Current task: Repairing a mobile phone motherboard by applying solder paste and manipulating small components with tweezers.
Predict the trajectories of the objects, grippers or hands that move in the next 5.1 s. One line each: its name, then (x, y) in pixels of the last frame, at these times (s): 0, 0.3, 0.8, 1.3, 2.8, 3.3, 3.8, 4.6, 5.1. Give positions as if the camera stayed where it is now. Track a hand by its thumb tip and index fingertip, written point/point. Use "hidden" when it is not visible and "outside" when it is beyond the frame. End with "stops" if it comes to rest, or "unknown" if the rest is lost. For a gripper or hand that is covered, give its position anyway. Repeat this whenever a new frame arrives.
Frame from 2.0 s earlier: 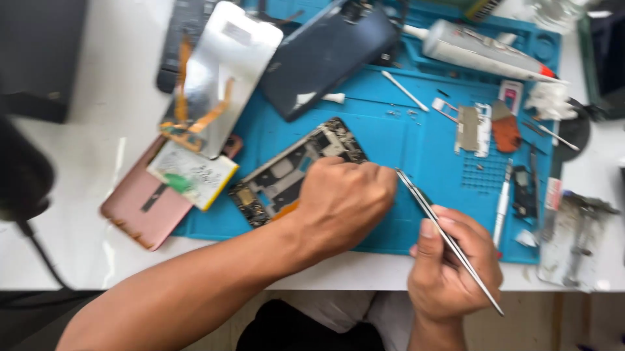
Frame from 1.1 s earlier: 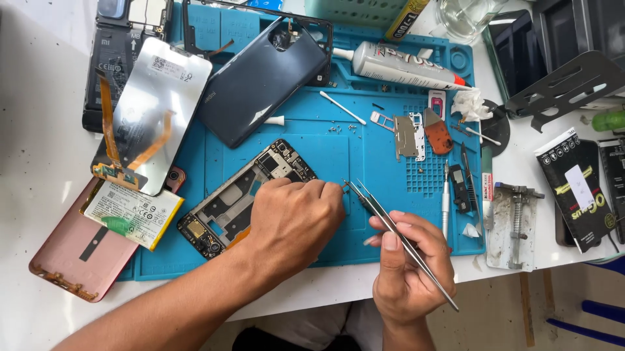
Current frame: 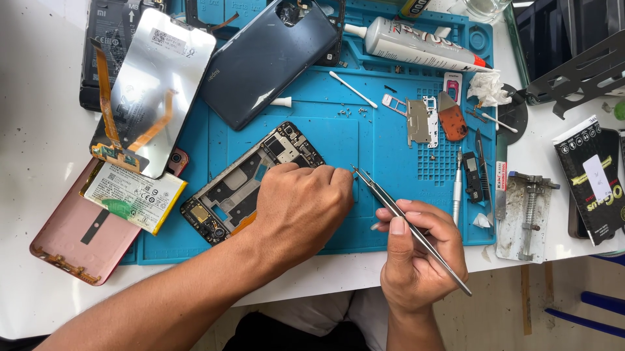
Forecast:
left hand: (323, 178)/(326, 202) (324, 178)/(326, 202) (325, 178)/(326, 202) (325, 178)/(326, 202) (335, 183)/(336, 199) stops

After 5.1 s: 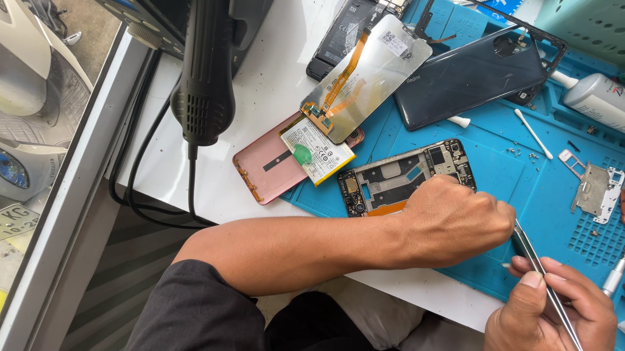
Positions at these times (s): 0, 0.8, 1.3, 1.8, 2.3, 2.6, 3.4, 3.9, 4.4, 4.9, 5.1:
metal tweezers: (550, 290) (551, 292) (554, 291) (558, 294) stops
right hand: (537, 269)/(554, 279) (545, 271)/(552, 278) (544, 274)/(552, 278) (548, 274)/(553, 278) stops

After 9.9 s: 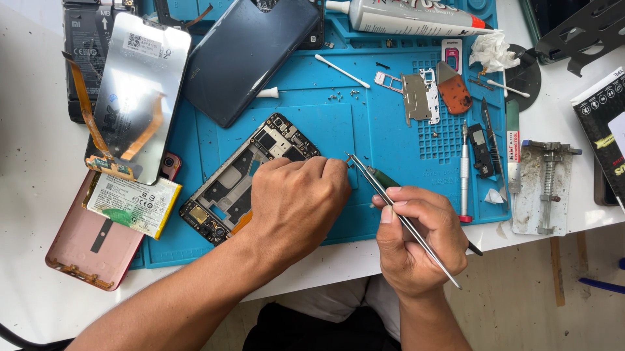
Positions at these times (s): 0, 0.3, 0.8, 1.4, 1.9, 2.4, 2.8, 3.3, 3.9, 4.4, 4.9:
left hand: (333, 169)/(323, 193) (331, 169)/(324, 193) (332, 168)/(324, 194) (330, 169)/(324, 193) (333, 169)/(324, 193) (332, 169)/(324, 193) (328, 170)/(323, 194) (313, 178)/(322, 197) (330, 169)/(324, 194) (327, 168)/(324, 193) (332, 169)/(324, 193)

